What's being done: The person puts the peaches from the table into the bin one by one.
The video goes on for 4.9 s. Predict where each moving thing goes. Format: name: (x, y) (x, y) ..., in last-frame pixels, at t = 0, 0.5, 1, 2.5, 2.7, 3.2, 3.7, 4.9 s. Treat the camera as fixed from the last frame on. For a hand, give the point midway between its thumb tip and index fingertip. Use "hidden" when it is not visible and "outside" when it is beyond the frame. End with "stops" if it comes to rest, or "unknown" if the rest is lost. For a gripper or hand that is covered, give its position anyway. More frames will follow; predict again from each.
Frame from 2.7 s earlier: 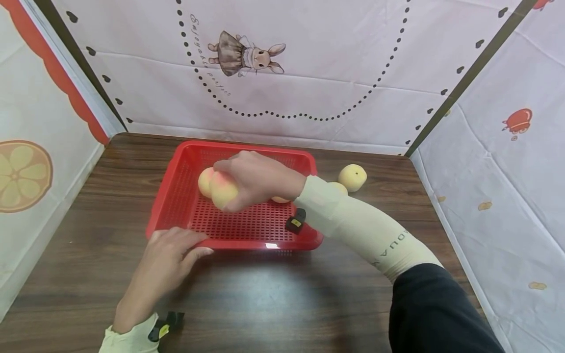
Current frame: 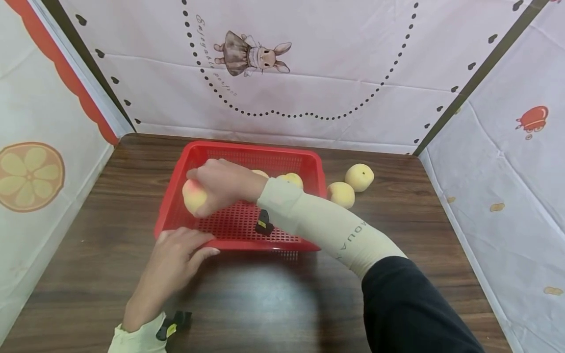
yellow peach with pink blush: (198, 197) (199, 204) (200, 207) (204, 218) (204, 218) (205, 218) (206, 219) (213, 217)
right hand: (186, 200) (187, 207) (186, 212) (191, 225) stops

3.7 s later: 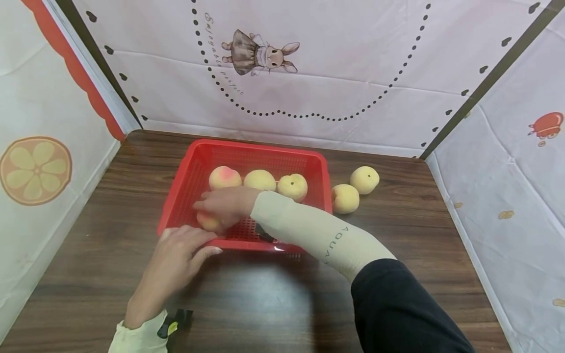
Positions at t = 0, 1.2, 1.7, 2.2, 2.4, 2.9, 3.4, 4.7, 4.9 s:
right hand: (195, 224) (192, 222) (207, 221) (232, 213) (240, 210) (268, 198) (302, 190) (319, 196) (318, 196)

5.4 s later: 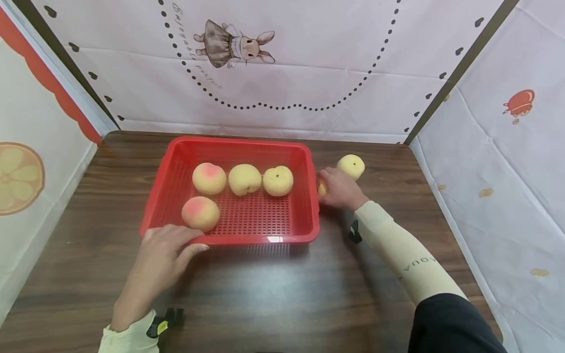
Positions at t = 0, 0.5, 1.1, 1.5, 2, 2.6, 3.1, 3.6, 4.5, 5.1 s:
yellow peach: (328, 188) (328, 188) (330, 184) (336, 181) (343, 174) (341, 164) (328, 161) (311, 162) (277, 177) (262, 182)
right hand: (304, 187) (304, 185) (304, 184) (310, 180) (317, 172) (316, 162) (303, 160) (286, 162) (257, 179) (243, 182)

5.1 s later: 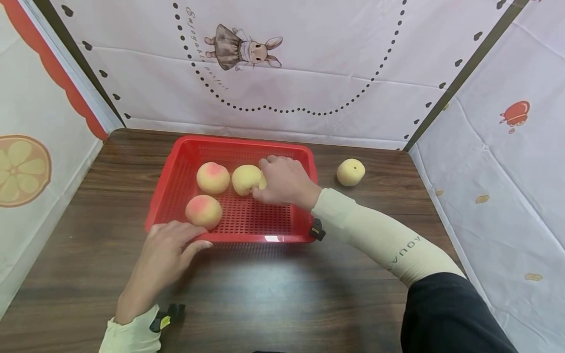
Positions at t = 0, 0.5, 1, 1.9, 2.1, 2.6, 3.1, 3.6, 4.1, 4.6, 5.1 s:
yellow peach: (270, 180) (263, 181) (256, 183) (253, 197) (253, 199) (257, 205) (258, 209) (258, 214) (255, 214) (253, 215) (250, 215)
right hand: (248, 182) (242, 181) (237, 182) (231, 205) (231, 210) (227, 215) (231, 219) (238, 220) (233, 221) (230, 221) (225, 220)

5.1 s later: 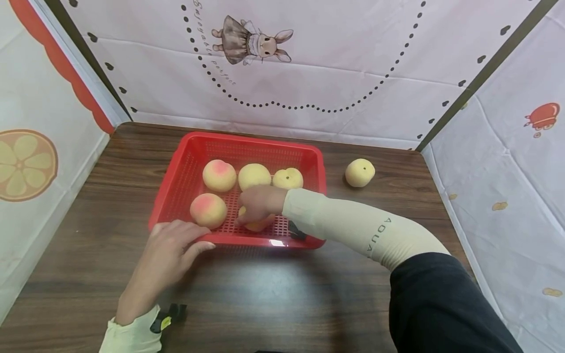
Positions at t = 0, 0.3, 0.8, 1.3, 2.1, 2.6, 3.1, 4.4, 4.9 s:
right hand: (230, 220) (230, 220) (230, 222) (229, 222) (228, 217) (235, 220) (242, 213) (268, 192) (293, 166)

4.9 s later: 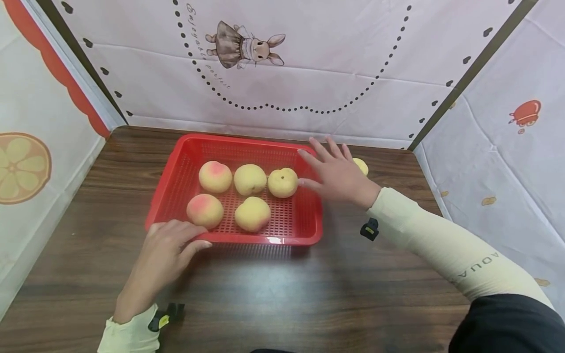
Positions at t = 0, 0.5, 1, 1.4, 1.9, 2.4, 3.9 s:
right hand: (287, 166) (310, 153) (331, 147) (345, 145) (346, 149) (340, 152) (330, 161)

